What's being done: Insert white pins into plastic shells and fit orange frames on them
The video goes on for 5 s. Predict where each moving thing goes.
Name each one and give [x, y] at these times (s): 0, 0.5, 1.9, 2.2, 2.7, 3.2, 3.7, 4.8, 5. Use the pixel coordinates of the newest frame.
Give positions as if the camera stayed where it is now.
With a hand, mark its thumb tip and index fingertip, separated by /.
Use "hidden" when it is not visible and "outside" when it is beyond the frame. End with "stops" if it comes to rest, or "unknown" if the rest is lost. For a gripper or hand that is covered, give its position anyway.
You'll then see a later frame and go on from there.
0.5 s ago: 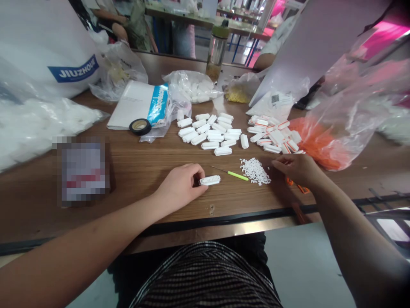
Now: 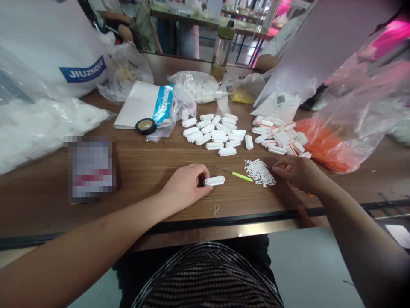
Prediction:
right hand: [273, 169]/[275, 170] [220, 176]/[221, 180] [278, 182]/[277, 184] [281, 180]/[276, 180] [277, 181]/[279, 184] [223, 177]/[224, 180] [221, 176]/[222, 179] [223, 182]/[219, 184] [253, 171]/[251, 175]

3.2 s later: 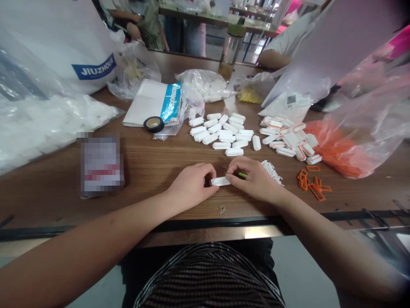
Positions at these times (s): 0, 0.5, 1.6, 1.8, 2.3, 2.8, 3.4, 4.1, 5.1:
right hand: [231, 178]/[231, 181] [229, 177]/[230, 180] [231, 183]/[226, 184] [261, 173]/[259, 176] [287, 186]/[285, 187] [289, 186]/[287, 188] [229, 179]/[230, 182] [229, 184]/[226, 185] [290, 177]/[281, 175]

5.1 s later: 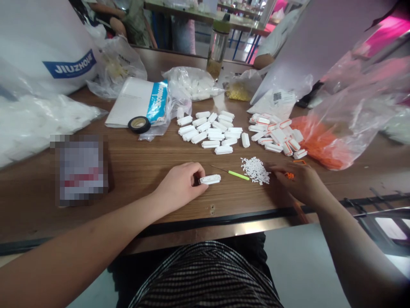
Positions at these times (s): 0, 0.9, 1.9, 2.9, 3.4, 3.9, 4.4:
right hand: [277, 172]/[269, 170] [264, 165]/[266, 167] [218, 176]/[219, 180] [271, 173]/[270, 172] [274, 172]/[271, 172] [273, 173]/[273, 175] [222, 177]/[221, 181]

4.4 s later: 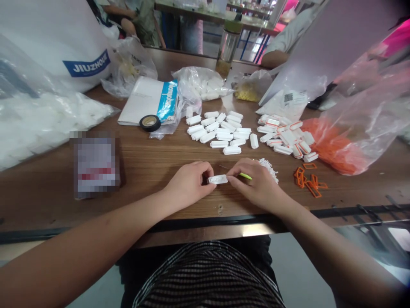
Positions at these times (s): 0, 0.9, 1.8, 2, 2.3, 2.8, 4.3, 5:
right hand: [231, 177]/[231, 181] [229, 182]/[224, 182] [279, 172]/[279, 175] [277, 168]/[278, 171] [234, 177]/[235, 180] [228, 178]/[228, 181] [283, 178]/[285, 183] [285, 180]/[284, 182]

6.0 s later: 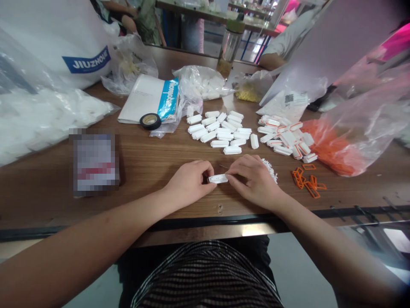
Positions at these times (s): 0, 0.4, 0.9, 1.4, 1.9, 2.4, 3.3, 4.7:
right hand: [230, 176]/[229, 179] [230, 180]/[226, 181] [281, 174]/[279, 176] [272, 167]/[273, 170] [230, 175]/[230, 178] [232, 180]/[227, 180] [279, 168]/[275, 168] [230, 177]/[231, 180]

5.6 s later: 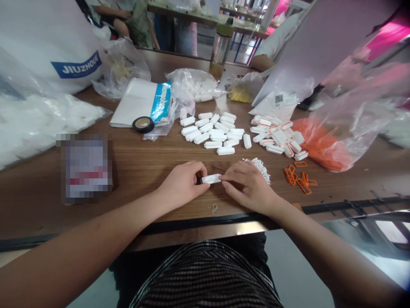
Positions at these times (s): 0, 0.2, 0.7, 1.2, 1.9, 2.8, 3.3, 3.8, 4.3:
right hand: [228, 182]/[222, 181] [258, 165]/[254, 164] [264, 163]/[265, 165] [270, 158]/[270, 161] [272, 156]/[276, 163] [274, 159]/[273, 158] [274, 160]/[275, 161] [224, 176]/[225, 180] [221, 178]/[221, 182]

